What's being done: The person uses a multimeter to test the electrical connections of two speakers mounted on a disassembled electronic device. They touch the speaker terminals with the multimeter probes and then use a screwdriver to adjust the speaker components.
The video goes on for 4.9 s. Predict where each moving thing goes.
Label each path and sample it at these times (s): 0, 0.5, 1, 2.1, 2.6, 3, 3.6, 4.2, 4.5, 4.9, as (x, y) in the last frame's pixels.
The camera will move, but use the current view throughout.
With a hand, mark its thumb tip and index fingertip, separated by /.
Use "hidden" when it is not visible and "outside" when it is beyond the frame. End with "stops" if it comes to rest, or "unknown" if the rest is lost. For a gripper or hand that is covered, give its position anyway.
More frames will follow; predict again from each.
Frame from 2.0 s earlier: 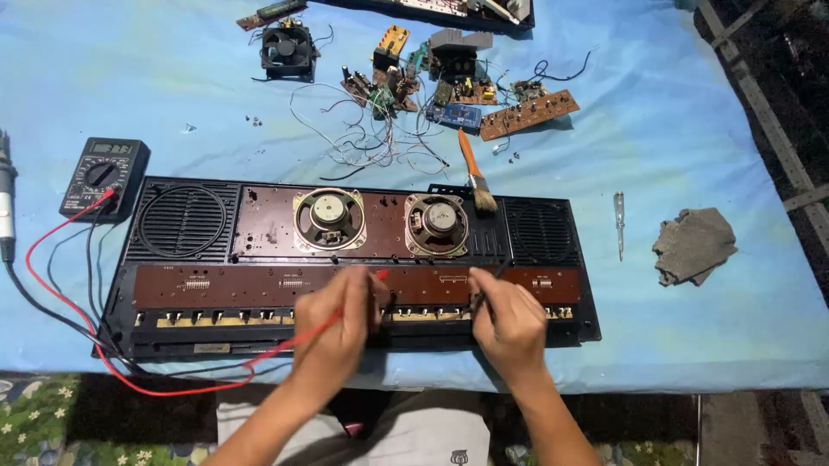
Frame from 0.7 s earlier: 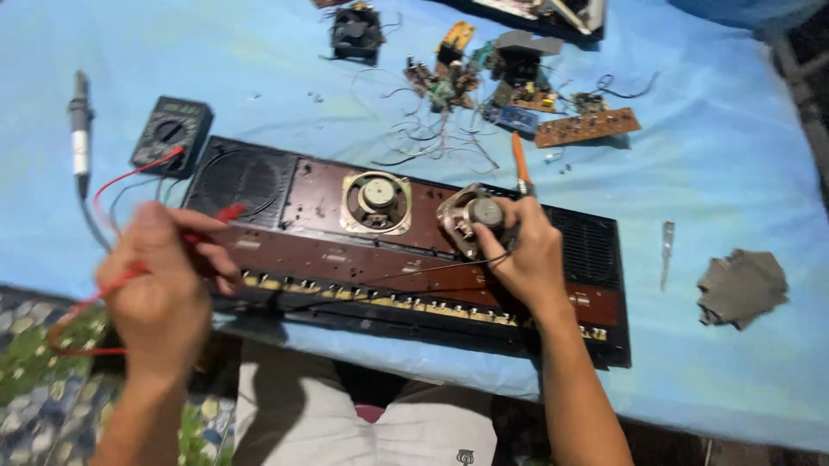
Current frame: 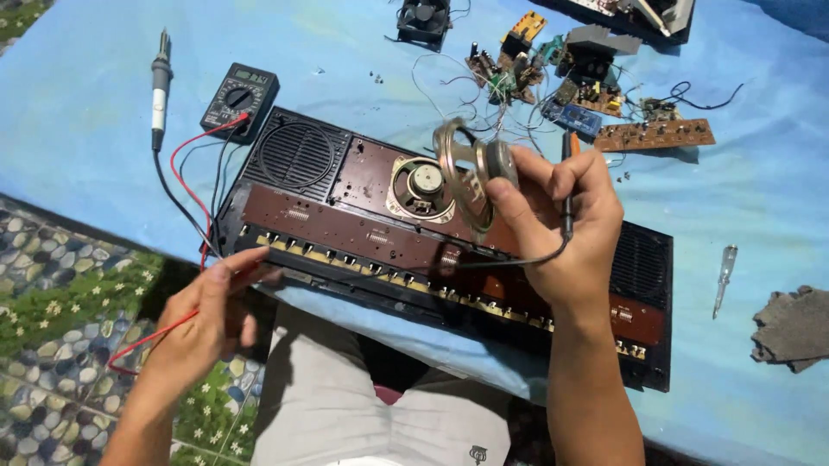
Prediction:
red multimeter probe: (233, 287) (68, 197) hidden (439, 161) (465, 200) (497, 227) (504, 230) (339, 280) (252, 252) (273, 234)
black multimeter probe: (569, 181) (529, 223) (528, 223) (566, 228) (592, 260) (564, 263) (578, 271) (623, 278) (660, 281) (746, 310)
speaker with gray magnet: (477, 171) (487, 211) (494, 208) (524, 221) stops
black digital multimeter: (240, 102) (240, 102) (240, 102) (240, 102) (240, 102) (240, 102) (240, 102) (240, 102) (240, 102) (198, 142)
gray and white soldering iron: (159, 93) (159, 93) (159, 93) (159, 93) (159, 93) (159, 93) (159, 93) (159, 93) (159, 93) (180, 91)
left hand: (223, 268)/(261, 250) (75, 209)/(101, 208) (100, 143)/(106, 167) (441, 153)/(464, 184) (492, 156)/(498, 201) (502, 197)/(483, 224) (519, 205)/(495, 223) (343, 246)/(342, 278) (179, 221)/(212, 253) (193, 206)/(235, 232)
right hand: (503, 196)/(561, 195) (487, 225)/(525, 233) (493, 218)/(528, 224) (528, 231)/(555, 229) (590, 243)/(577, 234) (546, 249)/(554, 246) (568, 242)/(553, 246) (656, 256)/(607, 267) (700, 275)/(659, 271) (794, 308)/(744, 305)

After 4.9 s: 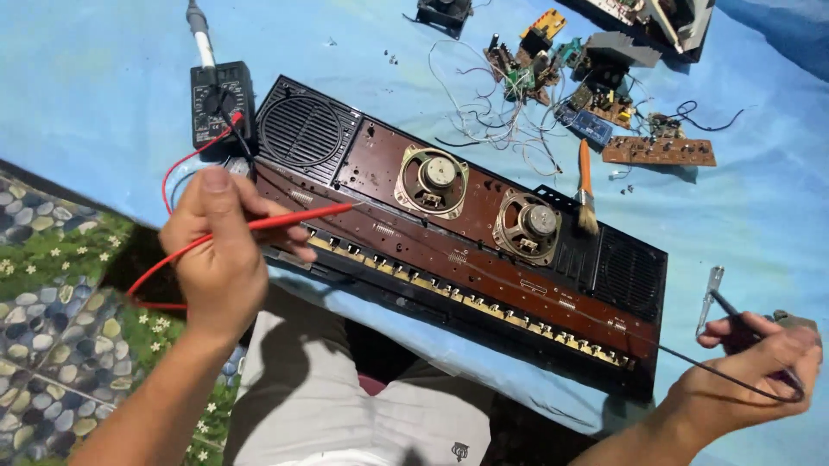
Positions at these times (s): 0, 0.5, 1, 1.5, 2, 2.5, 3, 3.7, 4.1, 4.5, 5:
red multimeter probe: (298, 216) (451, 199) (526, 233) (522, 238) (517, 246) (505, 229) stops
black multimeter probe: (751, 331) (629, 284) (591, 265) (593, 273) (587, 272) stops
black digital multimeter: (222, 107) (239, 112) stops
gray and white soldering iron: (203, 47) (227, 54) stops
left hand: (217, 180)/(255, 210) (446, 154)/(439, 194) (541, 213)/(517, 227) (536, 216)/(514, 232) (542, 238)/(520, 245) (528, 213)/(513, 231) (528, 217)/(511, 234) stops
right hand: (802, 334)/(748, 326) (632, 273)/(616, 274) (590, 254)/(572, 242) (581, 257)/(577, 263) (572, 258)/(571, 262) stops

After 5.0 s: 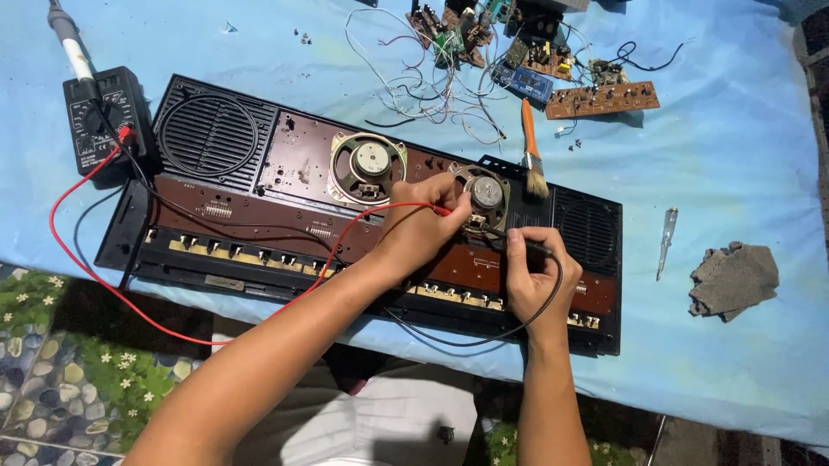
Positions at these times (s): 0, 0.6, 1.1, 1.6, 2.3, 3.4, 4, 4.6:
red multimeter probe: (443, 211) (443, 208) (441, 208) (441, 210) (443, 203) (443, 196) stops
left hand: (467, 195)/(448, 214) (470, 195)/(446, 214) (466, 191)/(445, 211) (466, 192)/(445, 212) (471, 190)/(449, 207) (476, 184)/(449, 204) stops

